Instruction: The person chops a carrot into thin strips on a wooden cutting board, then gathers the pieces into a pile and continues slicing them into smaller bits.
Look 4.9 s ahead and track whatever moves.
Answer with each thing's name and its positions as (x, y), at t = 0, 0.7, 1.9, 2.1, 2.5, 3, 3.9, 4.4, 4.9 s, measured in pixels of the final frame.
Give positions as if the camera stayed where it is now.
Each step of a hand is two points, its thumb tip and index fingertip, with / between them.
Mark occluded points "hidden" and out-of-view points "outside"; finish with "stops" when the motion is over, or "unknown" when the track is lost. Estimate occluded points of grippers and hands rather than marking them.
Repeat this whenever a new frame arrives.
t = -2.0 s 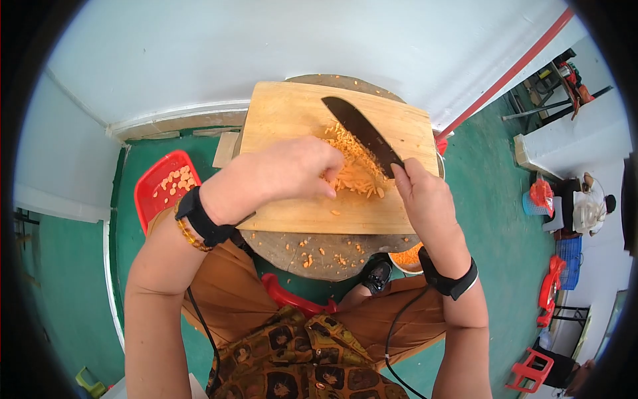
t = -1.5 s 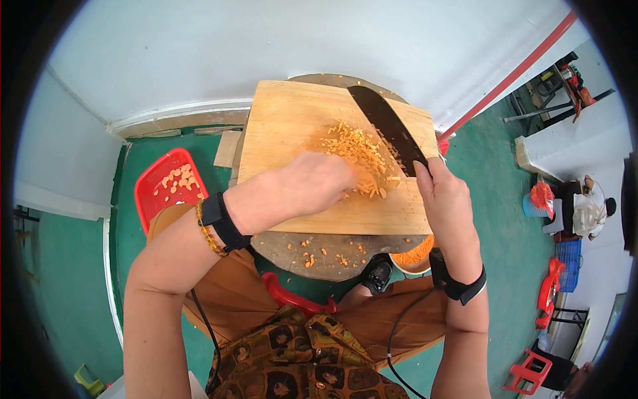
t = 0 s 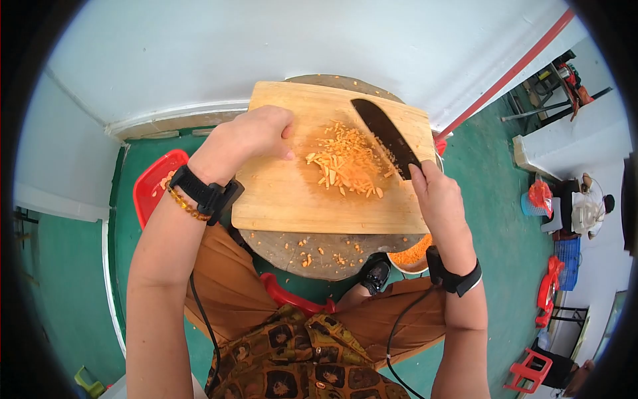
black kitchen knife: (391, 138) (382, 137) (377, 141) (366, 144) (362, 144) (374, 136) (371, 135) (367, 136) (361, 142)
right hand: (413, 168)/(424, 177) (406, 171)/(416, 179) (401, 172)/(412, 180) (392, 173)/(405, 180) (389, 173)/(401, 181) (396, 167)/(409, 175) (394, 167)/(406, 177) (392, 168)/(405, 177) (389, 171)/(402, 180)

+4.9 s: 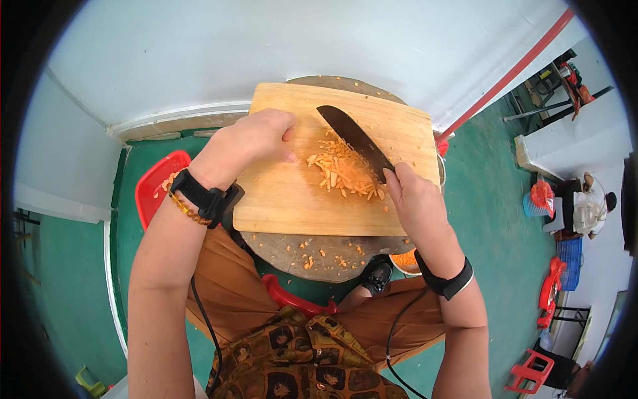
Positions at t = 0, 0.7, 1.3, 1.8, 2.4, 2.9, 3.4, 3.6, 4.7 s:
black kitchen knife: (362, 144) (376, 150) (367, 150) (369, 140) (373, 135) (366, 144) (367, 133) (367, 138) (361, 142)
right hand: (390, 173)/(404, 182) (403, 184)/(417, 193) (395, 184)/(408, 192) (393, 175)/(408, 186) (397, 170)/(409, 179) (392, 173)/(405, 182) stops

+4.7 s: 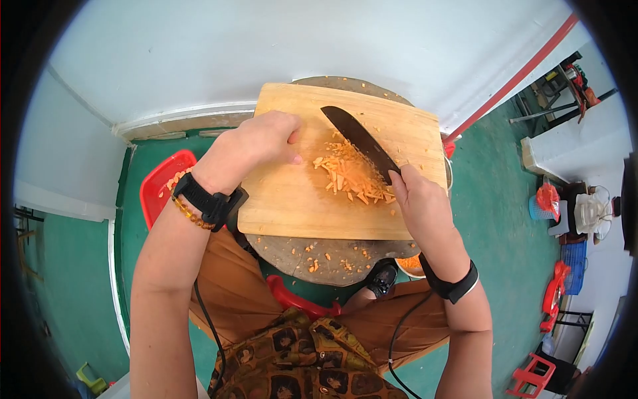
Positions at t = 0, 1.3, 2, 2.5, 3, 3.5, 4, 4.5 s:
black kitchen knife: (368, 145) (380, 141) (373, 139) (373, 143) (369, 145) (371, 138) (374, 143) (387, 185)
right hand: (396, 174)/(409, 184) (406, 171)/(419, 180) (398, 171)/(412, 181) (399, 172)/(412, 182) (396, 173)/(409, 182) (396, 172)/(411, 183) (400, 173)/(413, 182) (417, 219)/(425, 222)

